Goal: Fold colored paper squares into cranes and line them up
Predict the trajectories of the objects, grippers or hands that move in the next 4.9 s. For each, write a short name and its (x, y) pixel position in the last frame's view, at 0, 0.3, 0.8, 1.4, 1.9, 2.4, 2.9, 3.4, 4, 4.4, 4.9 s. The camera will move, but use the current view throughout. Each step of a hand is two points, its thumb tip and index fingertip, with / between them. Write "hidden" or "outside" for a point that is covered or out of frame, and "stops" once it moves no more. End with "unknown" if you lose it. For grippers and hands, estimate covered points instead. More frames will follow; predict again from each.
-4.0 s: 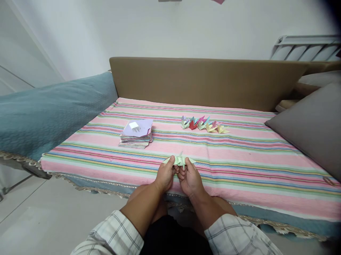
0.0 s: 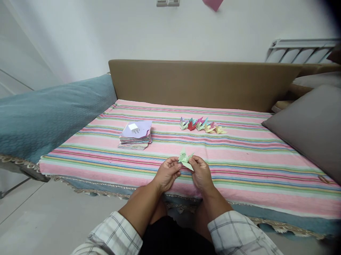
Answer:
light green paper crane: (184, 161) (184, 161) (188, 155) (217, 134) (220, 132) stops
left hand: (182, 165)/(178, 160) (180, 162)/(177, 161) (177, 159)/(174, 160) (179, 160)/(176, 162) (179, 160)/(177, 162) (179, 160)/(177, 162) (179, 160)/(177, 162) (179, 161)/(177, 162) (176, 163)/(174, 163) (139, 141)/(136, 136) (139, 140)/(140, 138)
right hand: (190, 159)/(190, 158) (188, 160)/(188, 160) (192, 156)/(192, 157) (219, 137)/(219, 138) (222, 135)/(221, 136) (221, 136)/(222, 136) (223, 134)/(221, 137) (227, 135)/(228, 134) (184, 147)/(184, 146) (158, 142)/(158, 142) (148, 135)/(150, 138)

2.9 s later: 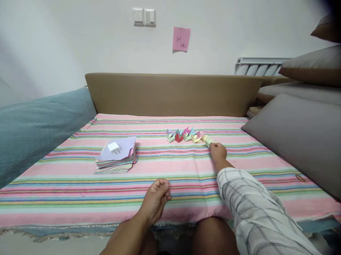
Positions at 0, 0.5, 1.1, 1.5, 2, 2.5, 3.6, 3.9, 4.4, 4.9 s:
pink paper square: hidden hidden hidden hidden (131, 155) (131, 155) (169, 163) (177, 174) (171, 183) (170, 183)
left hand: (169, 183)/(167, 184) (169, 184)/(167, 184) (165, 187)/(163, 187) (122, 163)/(118, 158) (123, 162)/(124, 159) (125, 161)/(127, 156) (157, 172)/(155, 161) (168, 188)/(169, 175) (167, 205)/(171, 189) (156, 202)/(159, 189)
right hand: (211, 144)/(209, 147) (214, 144)/(215, 143) (174, 164)/(174, 162) (145, 162)/(144, 162) (133, 155)/(136, 158) (132, 157)/(132, 159) (182, 165)/(184, 157) (184, 182)/(181, 176) (178, 190)/(173, 177) (178, 192)/(175, 178)

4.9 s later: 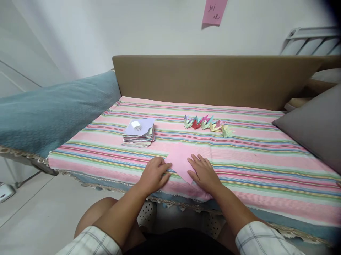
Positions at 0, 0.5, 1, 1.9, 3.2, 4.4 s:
left hand: (169, 173)/(172, 164) (176, 187)/(178, 164) (166, 168)/(168, 163) (163, 160)/(159, 163) (187, 183)/(188, 168) (190, 185)/(188, 166)
right hand: (188, 171)/(187, 159) (189, 176)/(187, 167) (197, 173)/(192, 165) (198, 163)/(199, 167) (190, 175)/(182, 166) (200, 162)/(199, 163)

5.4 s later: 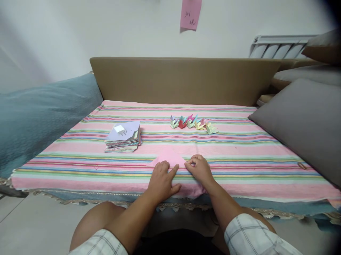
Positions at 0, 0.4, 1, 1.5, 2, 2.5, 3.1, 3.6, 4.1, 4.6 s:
left hand: (179, 186)/(179, 165) (179, 186)/(179, 166) (179, 187)/(179, 166) (169, 186)/(164, 166) (152, 175)/(148, 166) (172, 184)/(168, 166) (172, 184)/(169, 166) (165, 182)/(161, 166) (154, 167)/(153, 159) (151, 163)/(156, 163)
right hand: (186, 163)/(187, 166) (191, 164)/(190, 162) (186, 174)/(176, 166) (184, 174)/(174, 167) (182, 173)/(173, 167) (180, 173)/(172, 167) (182, 172)/(178, 171) (186, 169)/(184, 170) (185, 166)/(184, 160) (188, 169)/(184, 171)

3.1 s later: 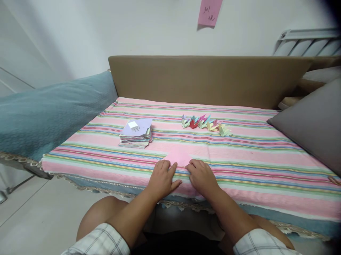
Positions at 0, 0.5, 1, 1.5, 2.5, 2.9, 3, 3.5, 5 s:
pink paper square: (178, 158) (179, 159) (179, 159) (178, 155) (183, 165) (183, 168) (183, 168) (182, 164) (183, 161)
left hand: (181, 182)/(179, 164) (174, 179)/(171, 163) (164, 163)/(163, 155) (161, 159)/(166, 160) (170, 169)/(176, 167) (171, 170)/(178, 168) (169, 171)/(175, 168) (166, 170)/(164, 167) (187, 185)/(185, 166)
right hand: (192, 172)/(187, 170) (196, 169)/(194, 170) (194, 166)/(194, 160) (198, 169)/(193, 170) (188, 182)/(181, 175) (197, 172)/(191, 169) (199, 173)/(191, 169) (200, 170)/(197, 168) (197, 164)/(197, 161)

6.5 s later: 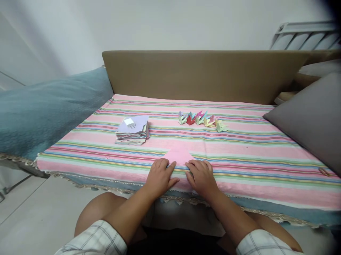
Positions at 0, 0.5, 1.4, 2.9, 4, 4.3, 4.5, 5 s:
pink paper square: (178, 155) (177, 155) (178, 156) (179, 166) (180, 162) (180, 163) (181, 163) (179, 155)
left hand: (179, 180)/(177, 163) (163, 172)/(160, 165) (165, 162)/(164, 154) (163, 163)/(167, 163) (166, 164)/(169, 164) (163, 164)/(169, 163) (165, 166)/(169, 161) (164, 159)/(162, 159)
right hand: (188, 171)/(186, 165) (188, 170)/(185, 165) (194, 163)/(193, 156) (193, 164)/(190, 164) (185, 173)/(181, 165) (190, 178)/(188, 162) (193, 171)/(191, 161) (195, 161)/(194, 161)

